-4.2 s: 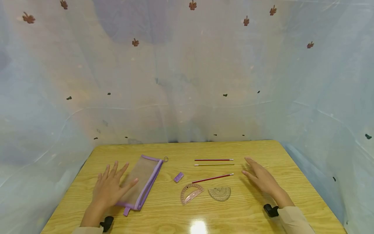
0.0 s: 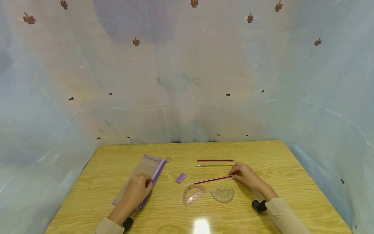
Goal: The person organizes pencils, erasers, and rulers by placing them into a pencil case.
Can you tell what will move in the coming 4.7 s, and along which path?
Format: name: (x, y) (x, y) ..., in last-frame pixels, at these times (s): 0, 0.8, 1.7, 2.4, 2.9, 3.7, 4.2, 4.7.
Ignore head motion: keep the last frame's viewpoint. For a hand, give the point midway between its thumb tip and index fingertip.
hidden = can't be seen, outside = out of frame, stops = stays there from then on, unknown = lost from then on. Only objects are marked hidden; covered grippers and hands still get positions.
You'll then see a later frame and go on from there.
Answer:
red pencil: (216, 179) (215, 179) (214, 177) (213, 173) (210, 171) (205, 168) (200, 168) (195, 169)
right hand: (229, 177) (228, 177) (228, 175) (227, 174) (225, 173) (218, 172) (214, 172) (209, 173)

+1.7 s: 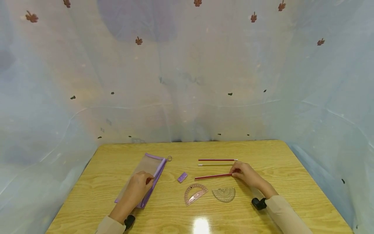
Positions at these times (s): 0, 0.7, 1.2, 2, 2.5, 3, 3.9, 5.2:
red pencil: (216, 176) (214, 172) (212, 170) (206, 167) (201, 168) (196, 169) (189, 168) (182, 168)
right hand: (229, 175) (228, 173) (226, 173) (220, 172) (215, 172) (210, 172) (202, 171) (193, 172)

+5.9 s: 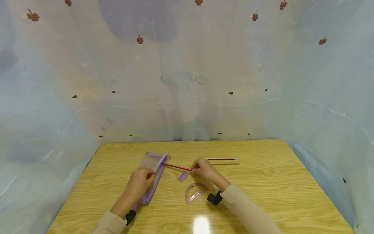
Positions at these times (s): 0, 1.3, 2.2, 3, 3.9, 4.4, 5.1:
red pencil: (176, 168) (170, 167) (166, 165) (164, 165) (162, 164) stops
right hand: (189, 172) (180, 172) (175, 172) (172, 171) (169, 170) stops

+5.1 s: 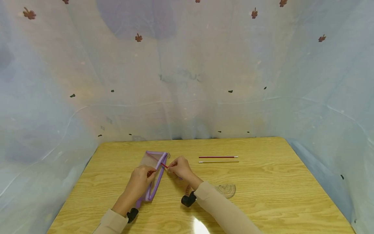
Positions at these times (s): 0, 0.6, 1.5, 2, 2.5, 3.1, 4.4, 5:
red pencil: (161, 164) (160, 164) (158, 165) (157, 166) (155, 168) (154, 169) (152, 171) (152, 171)
right hand: (166, 170) (163, 171) (161, 174) (159, 175) (156, 176) (154, 178) (153, 179) (156, 176)

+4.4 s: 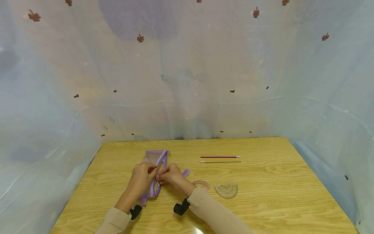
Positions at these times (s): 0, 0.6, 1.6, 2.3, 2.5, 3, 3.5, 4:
right hand: (155, 178) (158, 175) (168, 168) (178, 165) (180, 164) (185, 163) (194, 163) (202, 161)

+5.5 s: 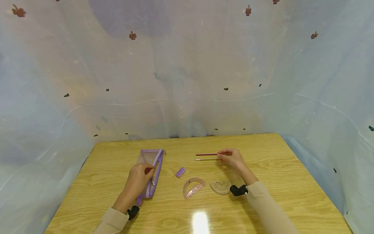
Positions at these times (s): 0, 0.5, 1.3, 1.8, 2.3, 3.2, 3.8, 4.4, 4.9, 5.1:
right hand: (216, 155) (221, 155) (228, 154) (229, 155) (228, 157) (226, 159) stops

